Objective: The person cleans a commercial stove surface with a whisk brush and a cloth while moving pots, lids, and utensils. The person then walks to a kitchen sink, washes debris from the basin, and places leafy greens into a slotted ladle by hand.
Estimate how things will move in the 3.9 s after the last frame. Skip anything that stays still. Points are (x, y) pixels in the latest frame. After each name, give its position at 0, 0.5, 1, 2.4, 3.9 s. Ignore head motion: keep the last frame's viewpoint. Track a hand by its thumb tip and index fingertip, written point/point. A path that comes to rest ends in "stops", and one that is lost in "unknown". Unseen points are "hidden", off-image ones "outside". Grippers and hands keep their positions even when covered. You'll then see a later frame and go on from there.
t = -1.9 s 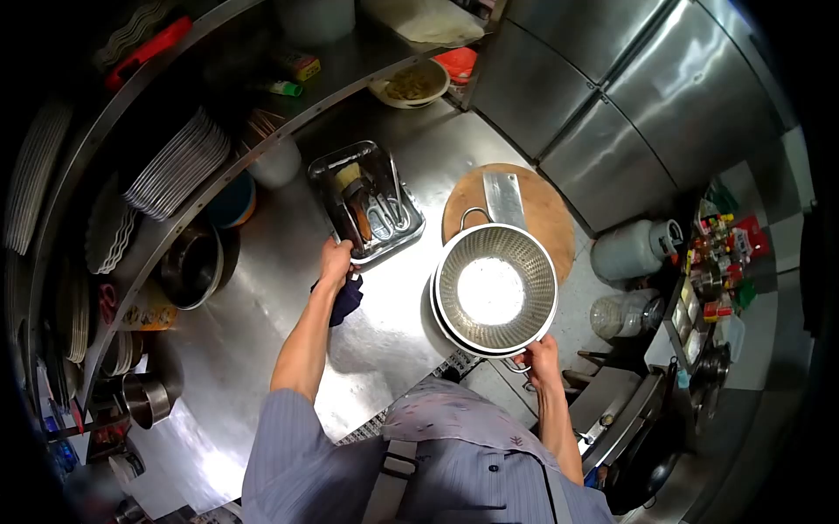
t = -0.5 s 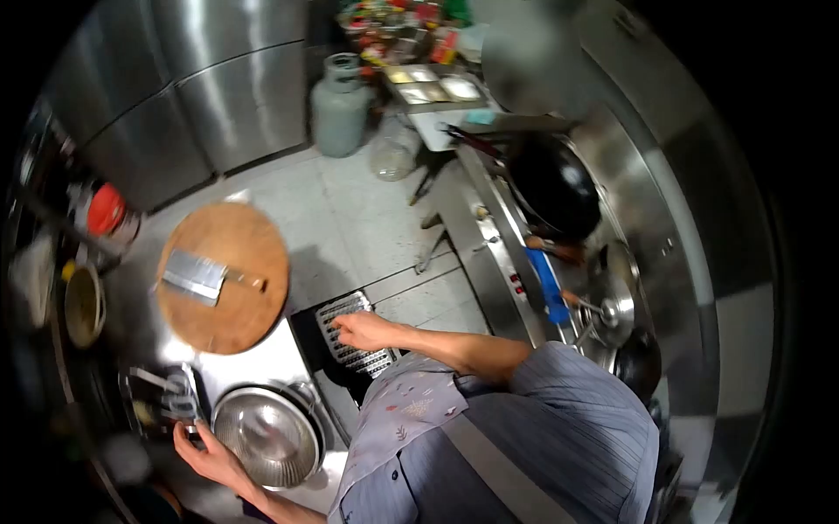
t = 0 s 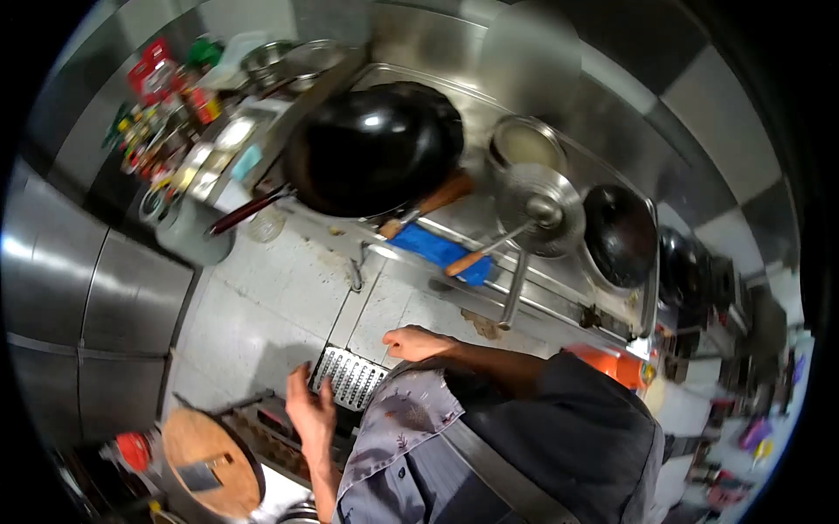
black wok with long red handle: (371, 152) (371, 152) (371, 152) (364, 160) (404, 115)
large perforated steel skimmer: (539, 211) (539, 211) (550, 170) (349, 148) (349, 148)
steel ladle with wooden handle: (509, 236) (519, 228) (545, 216) (337, 182) (337, 182)
left hand: (324, 381)/(308, 366) (471, 266)/(467, 242) (506, 258)/(504, 257) (258, 224)/(253, 209) (327, 161)/(326, 158)
right hand: (393, 351)/(387, 344) (534, 275)/(548, 268) (513, 255)/(511, 260) (382, 218)/(378, 240) (526, 264)/(524, 268)

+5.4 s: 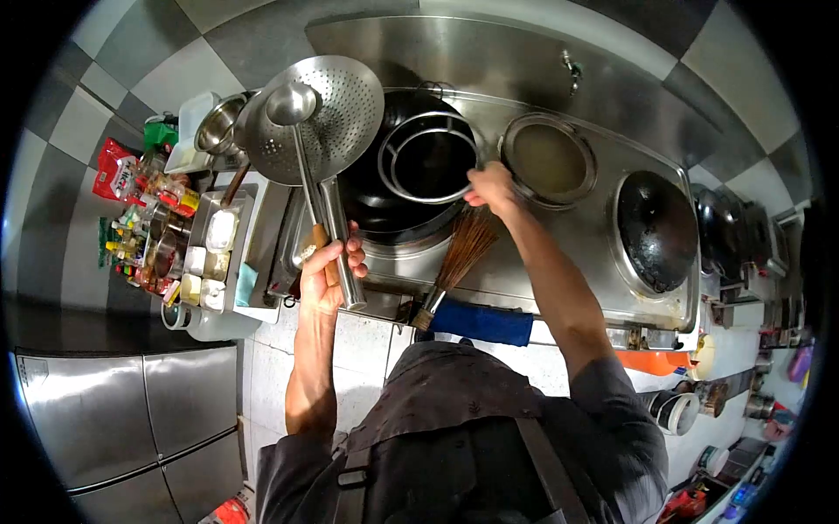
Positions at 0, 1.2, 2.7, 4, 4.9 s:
large perforated steel skimmer: (313, 121) (390, 155) stops
steel ladle with wooden handle: (304, 170) (379, 194) stops
bamboo whisk brush: (456, 262) (456, 262) (460, 251) (570, 256) (725, 294)
left hand: (335, 245)/(353, 226) (333, 267)/(362, 259) (453, 287)/(429, 277) (570, 272)/(572, 278) (607, 353)/(599, 351)
right hand: (471, 172)/(473, 180) (551, 246)/(547, 248) (580, 177)/(575, 182) (558, 324)/(574, 287) (713, 295)/(724, 287)

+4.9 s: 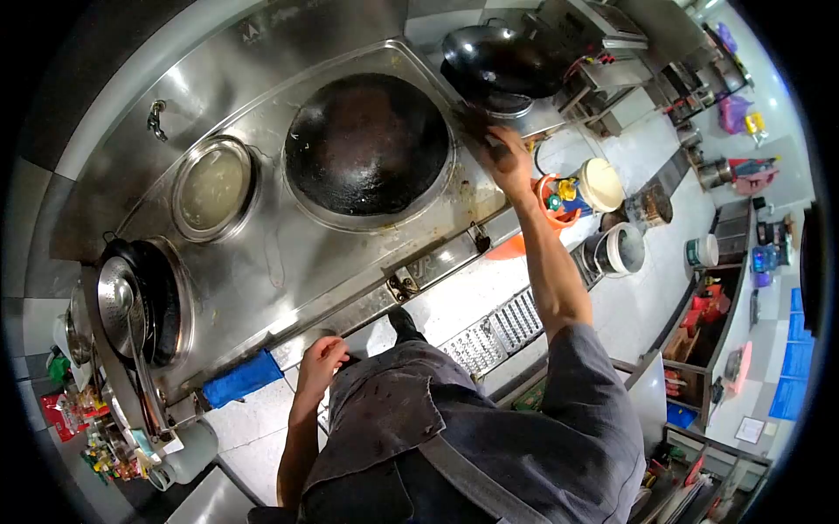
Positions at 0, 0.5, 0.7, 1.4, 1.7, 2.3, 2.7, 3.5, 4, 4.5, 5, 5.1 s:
bamboo whisk brush: (488, 141) (433, 243) (498, 182) (441, 224) (463, 199) (471, 196) (250, 332) (287, 300) (192, 304) (414, 28) (351, 48) (333, 39)
left hand: (342, 344)/(344, 341) (358, 335)/(361, 334) (356, 342)/(358, 339) (349, 355)/(350, 352) (339, 349)/(342, 345) (321, 366)/(324, 364) (260, 373)/(241, 358) (256, 380)/(240, 367) (255, 380)/(241, 367) (255, 372)/(240, 363) (263, 367)/(248, 362) (263, 364)/(248, 359)
right hand: (484, 151)/(492, 128) (452, 272)/(445, 244) (498, 203)/(499, 183) (442, 229)/(448, 213) (463, 209)/(469, 195) (479, 194)/(484, 180) (249, 342)/(248, 315) (287, 315)/(282, 293) (197, 324)/(187, 304) (410, 31)/(426, 21) (348, 51)/(351, 39) (329, 40)/(334, 31)

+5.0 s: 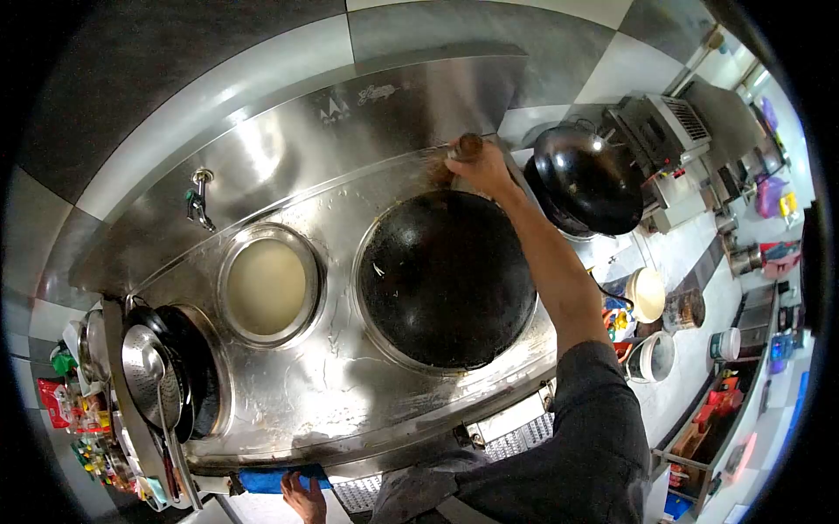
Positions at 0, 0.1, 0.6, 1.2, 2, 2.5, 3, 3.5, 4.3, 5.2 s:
bamboo whisk brush: (452, 160) (436, 148) (543, 189) (609, 300) (550, 391) (529, 412) (516, 406) (402, 444) (312, 467) (230, 483)
dark blue cloth: (281, 479) (281, 479) (281, 479) (281, 479) (281, 479) (281, 479) (281, 479) (281, 479) (270, 483) outside
left hand: (315, 481)/(299, 474) (315, 479)/(299, 472) (322, 462)/(308, 453) (340, 449)/(330, 438) (375, 446)/(365, 432) (392, 464)/(384, 449) (375, 477)/(366, 464) (337, 479)/(322, 463) (289, 479)/(285, 470) outside
right hand: (450, 166)/(455, 147) (433, 152)/(438, 137) (548, 190)/(553, 179) (626, 308)/(627, 297) (549, 414)/(550, 397) (535, 431)/(546, 411) (519, 421)/(527, 403) (398, 451)/(402, 430) (319, 480)/(325, 460) (232, 486)/(233, 480)

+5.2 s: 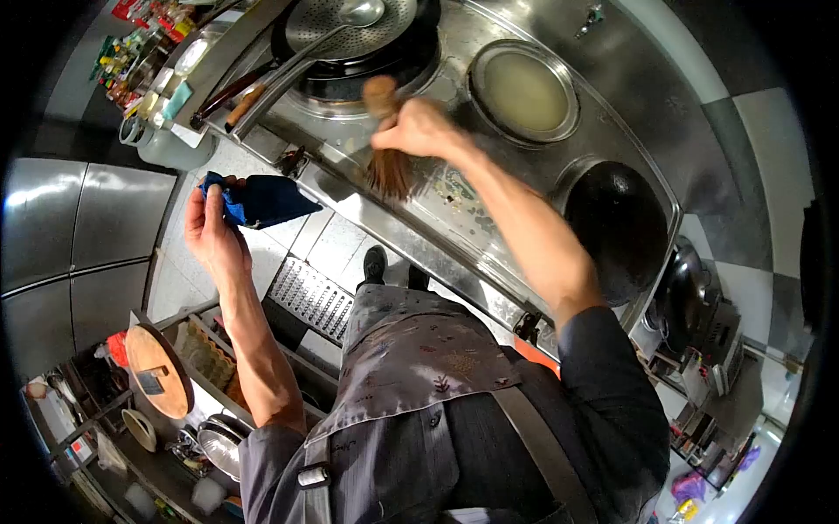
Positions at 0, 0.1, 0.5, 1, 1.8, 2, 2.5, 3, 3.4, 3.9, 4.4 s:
bamboo whisk brush: (387, 141) (425, 132) (396, 167) (447, 162) (480, 140) (641, 147) (681, 218) (589, 150) (613, 122) (473, 169) (404, 157)
dark blue cloth: (260, 200) (245, 208) (232, 213) (231, 192) (280, 171) (311, 168) (337, 151) (389, 129) (360, 148) (364, 141) (304, 158)
left hand: (212, 190)/(214, 175) (201, 201)/(202, 187) (192, 205)/(192, 193) (196, 180)/(200, 168) (254, 142)/(259, 130) (281, 139)/(287, 131) (337, 98)/(339, 95) (386, 96)/(388, 94) (368, 105)/(369, 102) (344, 106)/(349, 97) (287, 129)/(293, 118)
right hand: (383, 146)/(397, 144) (420, 143)/(447, 143) (381, 165)/(399, 161) (443, 173)/(456, 158) (465, 154)/(488, 133) (631, 154)/(652, 149) (674, 212)/(686, 217) (586, 156)/(597, 142) (607, 128)/(618, 116) (468, 218)/(474, 167) (399, 185)/(407, 153)

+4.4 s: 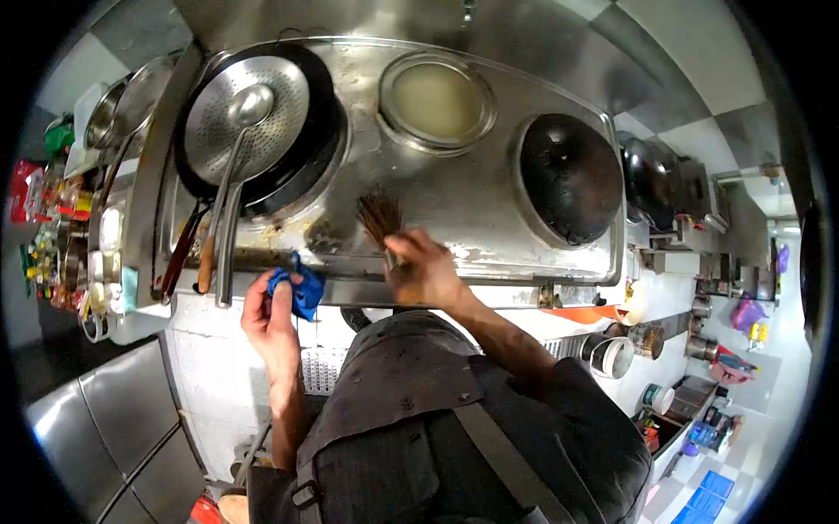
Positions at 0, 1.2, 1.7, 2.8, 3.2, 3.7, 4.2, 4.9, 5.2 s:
bamboo whisk brush: (391, 241) (285, 241) (311, 258) (325, 228) (382, 87) (343, 27) (178, 71) (167, 96) (158, 63)
dark blue cloth: (299, 288) (254, 372) (161, 388) (138, 290) stops
left hand: (283, 285)/(280, 271) (214, 385)/(212, 376) (117, 417)/(117, 406) (153, 303)/(147, 297) (125, 289)/(122, 281) (118, 264)/(112, 253) (127, 249)/(120, 241) (129, 252)/(122, 243) (125, 256)/(120, 247)
right hand: (399, 266)/(394, 239) (292, 254)/(286, 229) (321, 264)/(310, 241) (328, 231)/(344, 214) (402, 63)/(415, 67) (328, 16)/(356, 16) (172, 81)/(182, 68) (164, 106)/(169, 89) (151, 72)/(162, 57)

